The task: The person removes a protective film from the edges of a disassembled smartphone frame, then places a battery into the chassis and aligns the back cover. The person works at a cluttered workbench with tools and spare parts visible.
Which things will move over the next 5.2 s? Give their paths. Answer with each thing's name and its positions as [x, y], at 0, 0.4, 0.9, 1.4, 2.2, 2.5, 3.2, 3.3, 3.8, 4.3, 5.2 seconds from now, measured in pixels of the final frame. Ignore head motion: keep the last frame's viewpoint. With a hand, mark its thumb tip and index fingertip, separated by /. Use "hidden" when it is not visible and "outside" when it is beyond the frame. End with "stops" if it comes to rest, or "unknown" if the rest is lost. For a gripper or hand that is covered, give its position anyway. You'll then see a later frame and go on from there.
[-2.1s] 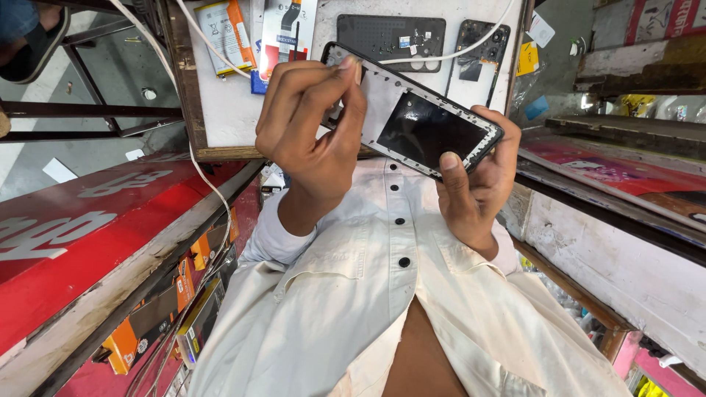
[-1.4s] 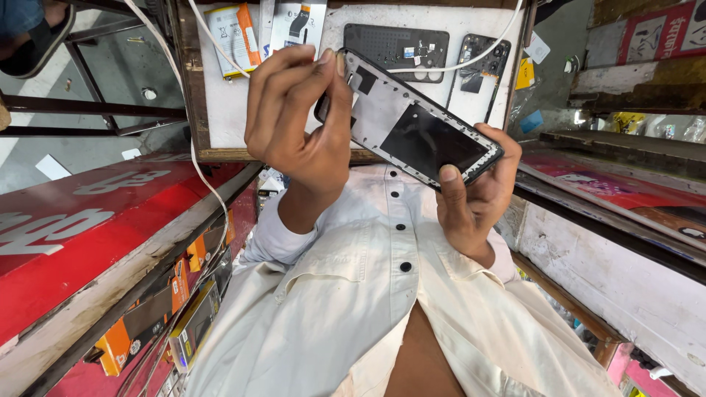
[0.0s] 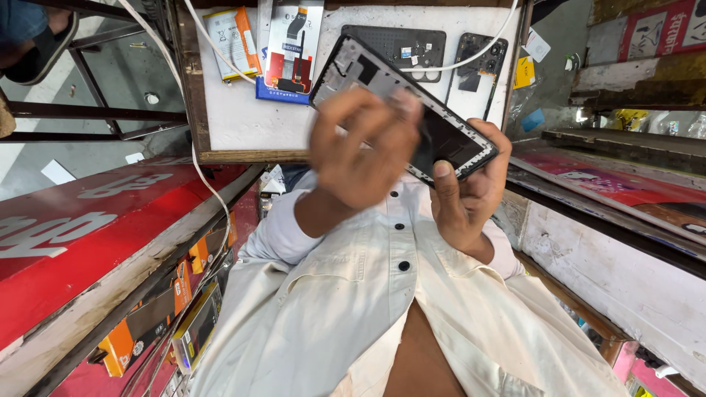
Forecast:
black and silver phone chassis frame: [402, 107] [398, 108] [400, 97] [390, 91] [388, 101] [385, 103] [380, 106] [371, 108] [373, 112] [401, 115] [407, 113]
left hand: [399, 93]/[398, 107] [414, 112]/[410, 113] [441, 135]/[435, 129] [456, 151]/[457, 137] [447, 178]/[461, 167] [440, 174]/[452, 163] [446, 163]/[459, 152] [445, 159]/[460, 146] [447, 145]/[447, 134] [376, 73]/[372, 67] [338, 49]/[331, 46]
right hand: [440, 164]/[478, 127] [435, 165]/[470, 130] [434, 166]/[472, 129] [423, 163]/[460, 118] [422, 170]/[458, 122] [409, 173]/[454, 123] [408, 179]/[447, 118] [405, 179]/[442, 120] [415, 173]/[447, 118] [423, 169]/[467, 124] [432, 172]/[476, 140]

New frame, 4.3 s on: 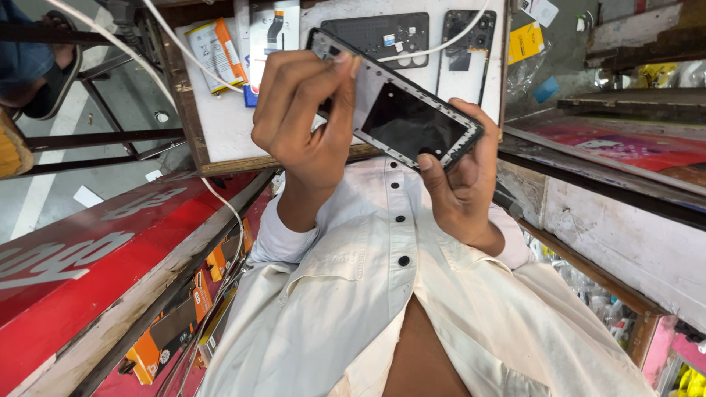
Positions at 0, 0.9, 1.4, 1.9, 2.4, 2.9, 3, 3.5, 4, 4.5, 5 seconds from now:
black and silver phone chassis frame: [392, 105] [398, 102] [386, 101] [385, 86] [378, 87] [376, 83] [368, 91] [364, 98] [376, 83] [380, 87] [384, 81]
left hand: [355, 66]/[348, 61] [314, 46]/[305, 45] [317, 42]/[307, 41] [430, 126]/[429, 112] [436, 154]/[441, 140] [417, 117]/[434, 99] [414, 117]/[436, 98] [411, 113]/[430, 97] [416, 98]/[413, 87] [394, 96]/[394, 77] [392, 82]/[385, 80]
right hand: [420, 157]/[462, 105] [431, 159]/[473, 121] [417, 158]/[454, 115] [419, 153]/[457, 106] [420, 144]/[454, 102] [415, 131]/[432, 79] [411, 134]/[427, 78] [406, 136]/[421, 84] [412, 130]/[435, 83] [411, 135]/[439, 88] [415, 134]/[448, 88]

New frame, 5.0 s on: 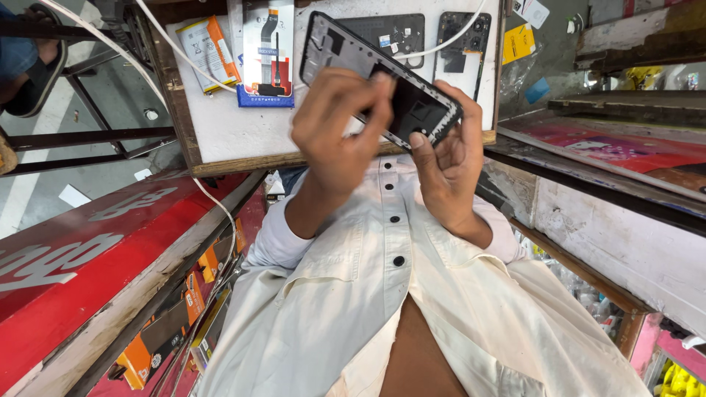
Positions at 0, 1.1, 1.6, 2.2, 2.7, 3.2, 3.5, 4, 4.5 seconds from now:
black and silver phone chassis frame: [378, 82] [451, 100] [458, 119] [468, 142] [475, 159] [482, 171] [470, 157] [456, 122] [459, 115]
white toothbrush: hidden hidden hidden [443, 30] [397, 129] [404, 116] [371, 143] [371, 78] [379, 113]
left hand: [388, 83]/[380, 81] [375, 39]/[377, 20] unknown
right hand: [410, 135]/[442, 89] [479, 94]/[505, 73] [489, 87]/[479, 60] [479, 119]/[465, 68] [460, 155]/[437, 122] [455, 166]/[428, 136] [461, 148]/[435, 116] [457, 110]/[459, 68] [460, 102]/[460, 64]

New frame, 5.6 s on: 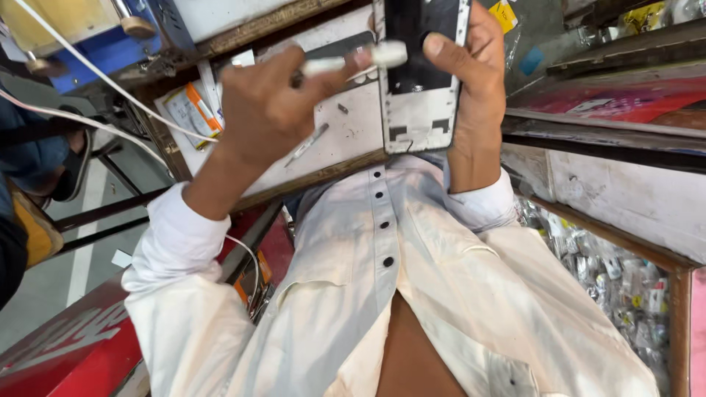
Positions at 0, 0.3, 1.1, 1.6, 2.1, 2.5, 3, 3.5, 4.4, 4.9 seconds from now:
black and silver phone chassis frame: [421, 64] [429, 54] [456, 39] [454, 34] [434, 42] [383, 49] [401, 25] [390, 20] [392, 28] [404, 23]
white toothbrush: [336, 64] [343, 75] [358, 98] [390, 131] [318, 82] [269, 37] [299, 40] [385, 99] [366, 89] [355, 82]
left hand: [324, 83]/[367, 64] [330, 108]/[377, 98] [348, 128]/[353, 97] [361, 136]/[381, 105] [349, 124]/[342, 89] [289, 52]/[292, 41] [301, 102]/[300, 52] [342, 106]/[365, 73] [305, 78]/[311, 35] [339, 122]/[346, 85]
right hand: [431, 34]/[420, 1] [436, 23]/outside outside [532, 2]/outside [506, 11]/outside [403, 56]/[412, 19] [431, 35]/outside [423, 39]/outside [423, 36]/outside [464, 13]/outside

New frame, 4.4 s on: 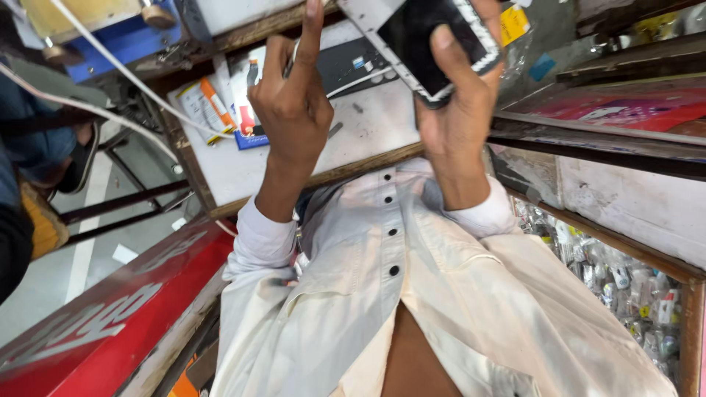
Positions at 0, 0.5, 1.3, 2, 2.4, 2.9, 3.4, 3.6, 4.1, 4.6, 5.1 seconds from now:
black and silver phone chassis frame: [414, 28] [426, 23] [414, 15] [411, 14] [425, 13] [497, 17] [505, 29] [478, 55] [411, 106] [404, 133] [401, 141]
white toothbrush: [383, 89] [372, 82] [410, 77] [422, 67] [428, 63] outside hidden hidden hidden hidden hidden
replacement phone screen with flex cable: [246, 88] [246, 88] [246, 88] [246, 88] [246, 88] [246, 88] [246, 88] [257, 78] [275, 95] [385, 97] [391, 93]
left hand: [321, 77]/[331, 33] [353, 122]/[363, 84] [369, 119]/[406, 83] [357, 77]/[384, 40] [379, 100]/[406, 66] outside [293, 46]/[270, 20] [288, 84]/[232, 58] [309, 122]/[245, 99] [392, 149]/[364, 113] [387, 136]/[379, 122]
right hand: [446, 37]/outside [489, 15]/outside [501, 15]/outside [506, 23]/outside [499, 24]/[462, 1] [520, 48]/outside [522, 50]/[537, 26] [502, 55]/[513, 34] [409, 87]/[382, 60] [385, 107]/[366, 51] [385, 100]/[375, 67]

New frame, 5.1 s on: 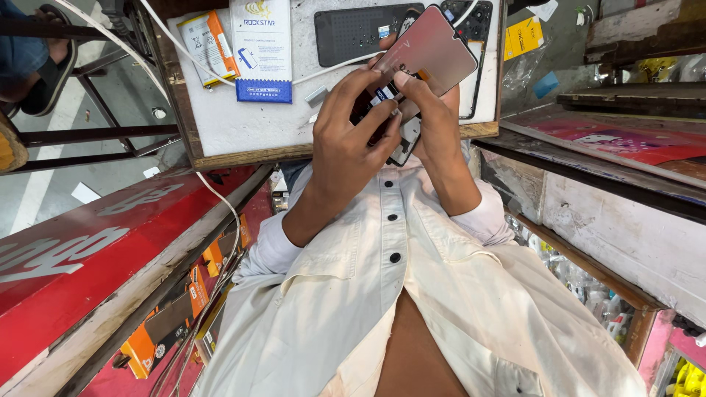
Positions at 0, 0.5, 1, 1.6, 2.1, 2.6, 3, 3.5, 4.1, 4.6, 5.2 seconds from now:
left hand: [396, 119]/[391, 102] [388, 112]/[384, 103] [377, 105]/[375, 96] [375, 103]/[374, 97] [385, 108]/[380, 94] [377, 101]/[374, 94] [371, 95]/[370, 86] [370, 94]/[365, 87] [357, 91]/[355, 85] [264, 7]/[258, 2] [321, 37]/[328, 38]
right hand: [402, 81]/[397, 45] [397, 79]/[398, 43] [391, 97]/[399, 48] [386, 97]/[401, 41] [396, 90]/[406, 31] [392, 90]/[402, 34] [393, 92]/[404, 34] [387, 94]/[394, 39] [389, 90]/[395, 41] [402, 84]/[403, 38] [407, 77]/[395, 39]

